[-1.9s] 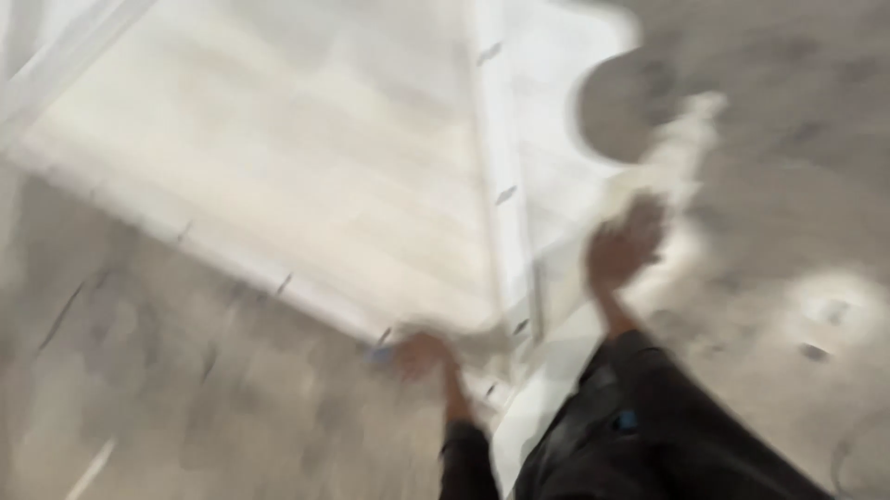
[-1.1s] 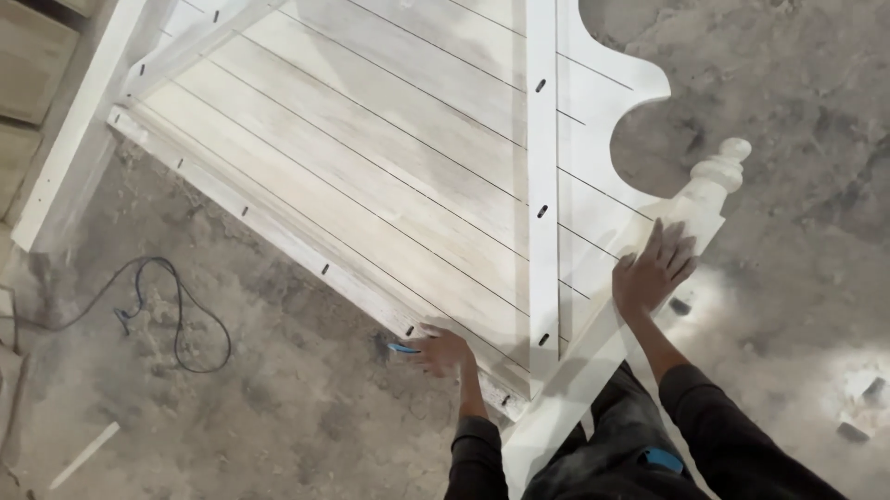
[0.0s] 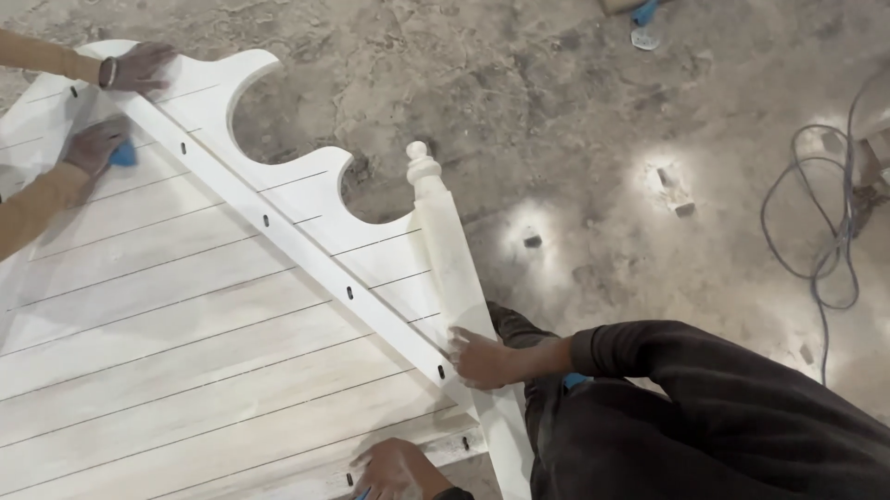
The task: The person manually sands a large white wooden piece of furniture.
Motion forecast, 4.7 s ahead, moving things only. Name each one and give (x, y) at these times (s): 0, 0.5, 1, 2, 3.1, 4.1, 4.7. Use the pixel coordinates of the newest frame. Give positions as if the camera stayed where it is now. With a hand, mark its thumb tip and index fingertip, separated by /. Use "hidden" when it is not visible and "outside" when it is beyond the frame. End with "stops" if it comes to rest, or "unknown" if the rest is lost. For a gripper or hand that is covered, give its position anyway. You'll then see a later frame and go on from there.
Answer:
blue folded sandpaper disc: (363, 494) (355, 498) (357, 494) hidden (358, 494) (387, 430) (402, 402)
left hand: (363, 400)/(353, 428) (345, 472)/outside (344, 464)/outside unknown
right hand: (463, 386)/(467, 361) (462, 388)/(470, 376) (471, 421)/(477, 408) (429, 257)/(429, 219) (455, 278)/(477, 263) (437, 195)/(457, 180) (456, 190)/(467, 180)

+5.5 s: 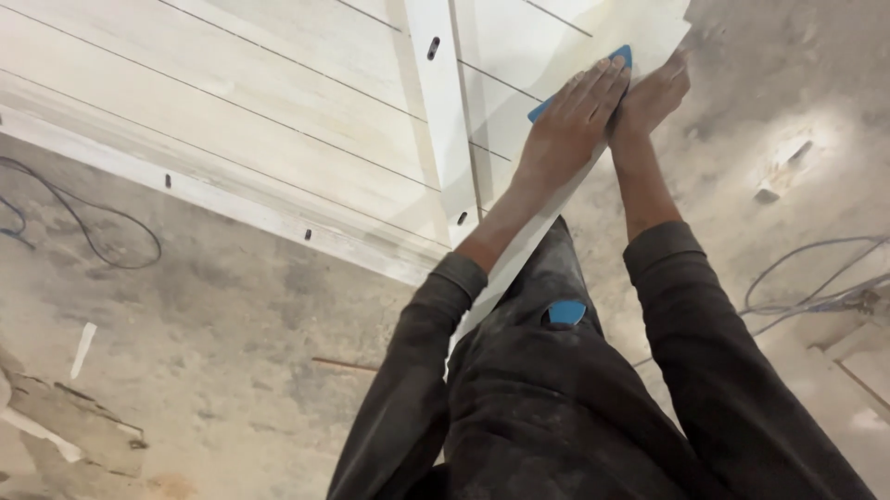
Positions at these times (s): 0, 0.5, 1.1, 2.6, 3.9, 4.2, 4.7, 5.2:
blue folded sandpaper disc: (581, 83) (608, 69) (595, 66) (583, 93) (388, 370) (376, 389) (374, 386) (382, 452)
left hand: (605, 114)/(624, 70) (604, 95)/(629, 46) (591, 107)/(593, 48) (575, 121)/(581, 70) (396, 375)/(383, 361) (382, 388)/(368, 377) (378, 383)/(365, 383) (380, 445)/(378, 446)
right hand: (690, 50)/(675, 45) (690, 48)/(662, 39) (665, 36)/(657, 42) (690, 31)/(674, 28) (569, 137)/(554, 117) (618, 78)/(630, 45) (562, 86)/(654, 55) (611, 57)/(640, 55)

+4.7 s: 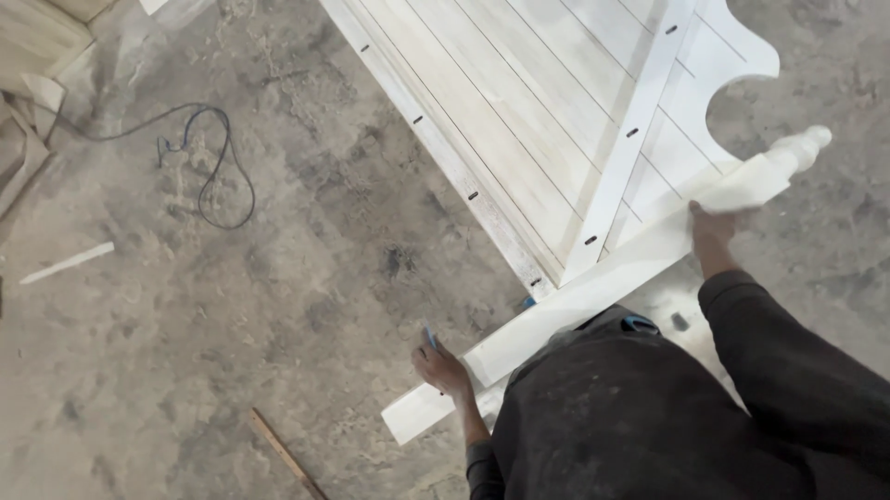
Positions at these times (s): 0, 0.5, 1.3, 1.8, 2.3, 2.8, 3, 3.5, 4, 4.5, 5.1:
blue folded sandpaper disc: (430, 340) (369, 435) (457, 421) (410, 363) (381, 448) (355, 416) (350, 399) (433, 339) (433, 325) (505, 284) (595, 212)
left hand: (436, 338)/(423, 334) (374, 423)/(366, 428) (445, 365)/(439, 410) (452, 354)/(406, 362) (408, 392)/(365, 433) (400, 390)/(371, 399) (394, 395)/(375, 400) (446, 353)/(438, 351) (469, 332)/(450, 315) (526, 279)/(519, 271) (618, 225)/(613, 214)
right hand: (689, 202)/(755, 208) (732, 189)/(742, 210) (672, 191)/(754, 173) (718, 175)/(793, 156) (738, 164)/(814, 157) (699, 178)/(765, 153) (671, 194)/(696, 175) (664, 212)/(689, 187) (683, 204)/(765, 191) (748, 169)/(763, 161) (740, 209)/(745, 172)

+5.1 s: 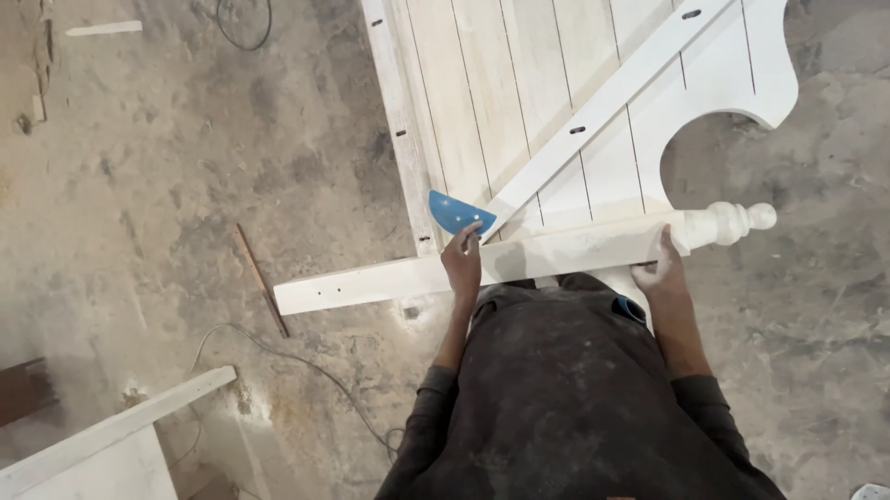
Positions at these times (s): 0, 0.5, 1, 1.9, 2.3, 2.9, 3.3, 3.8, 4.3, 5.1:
blue folded sandpaper disc: (459, 214) (516, 207) (619, 207) (838, 168) (859, 92) (829, 136) (741, 214) (727, 217) (713, 222) (724, 210)
left hand: (473, 234)/(476, 222) (519, 242)/(527, 229) (521, 246)/(508, 228) (484, 236)/(455, 253) (580, 218)/(548, 235) (742, 234)/(705, 210) (574, 199)/(548, 186) (581, 184)/(561, 164) stops
right hand: (634, 257)/(661, 225) (587, 211)/(611, 187) (613, 195)/(626, 182) (864, 159)/(833, 156) (869, 77)/(838, 82) (812, 123)/(788, 109) (725, 219)/(717, 188) (723, 248)/(706, 201) (703, 230)/(702, 204) (727, 246)/(699, 206)

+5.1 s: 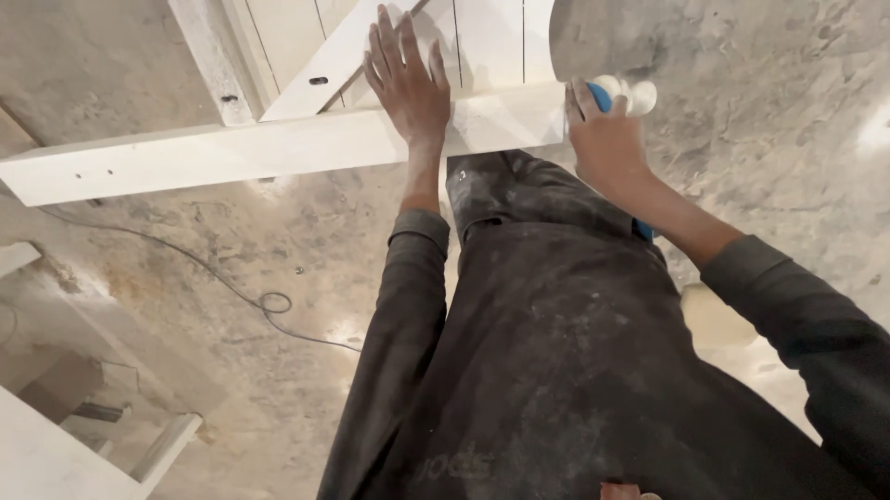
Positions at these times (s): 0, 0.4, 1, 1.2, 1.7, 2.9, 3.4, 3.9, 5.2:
blue folded sandpaper disc: (595, 100) (577, 97) (578, 97) (580, 118) (618, 172) (623, 90) (612, 98) (619, 100) (716, 174)
left hand: (432, 43)/(404, 12) (429, 42)/(403, 10) (430, 45)/(407, 16) (428, 45)/(404, 17) (432, 44)/(407, 19) (433, 42)/(407, 15) (436, 44)/(410, 17) (436, 42)/(410, 15) (550, 80)/(536, 56)
right hand: (588, 145)/(572, 91) (594, 109)/(593, 95) (594, 111)/(596, 94) (591, 141)/(569, 86) (605, 182)/(614, 141) (616, 91)/(624, 70) (602, 117)/(616, 76) (611, 118)/(623, 74) (719, 176)/(713, 153)

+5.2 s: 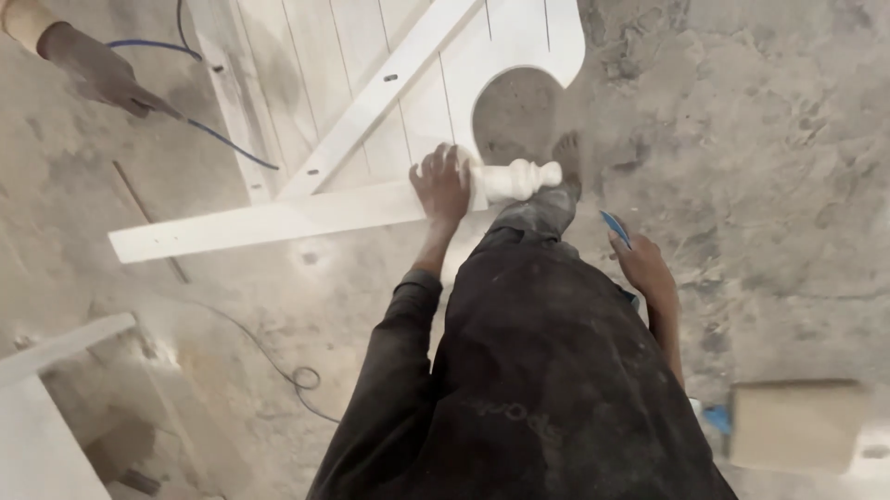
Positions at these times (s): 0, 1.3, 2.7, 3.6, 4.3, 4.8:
blue folded sandpaper disc: (615, 229) (799, 64) (764, 38) (734, 41) (744, 13) (709, 8)
left hand: (465, 160)/(452, 144) (524, 176)/(490, 181) (561, 167)/(518, 186) (565, 170)/(522, 184) (572, 137)/(538, 147) (704, 14)/(627, 22)
right hand: (612, 229)/(615, 213) (796, 71)/(783, 52) (769, 46)/(750, 33) (738, 47)/(716, 36) (748, 23)/(725, 18) (732, 11)/(699, 24)

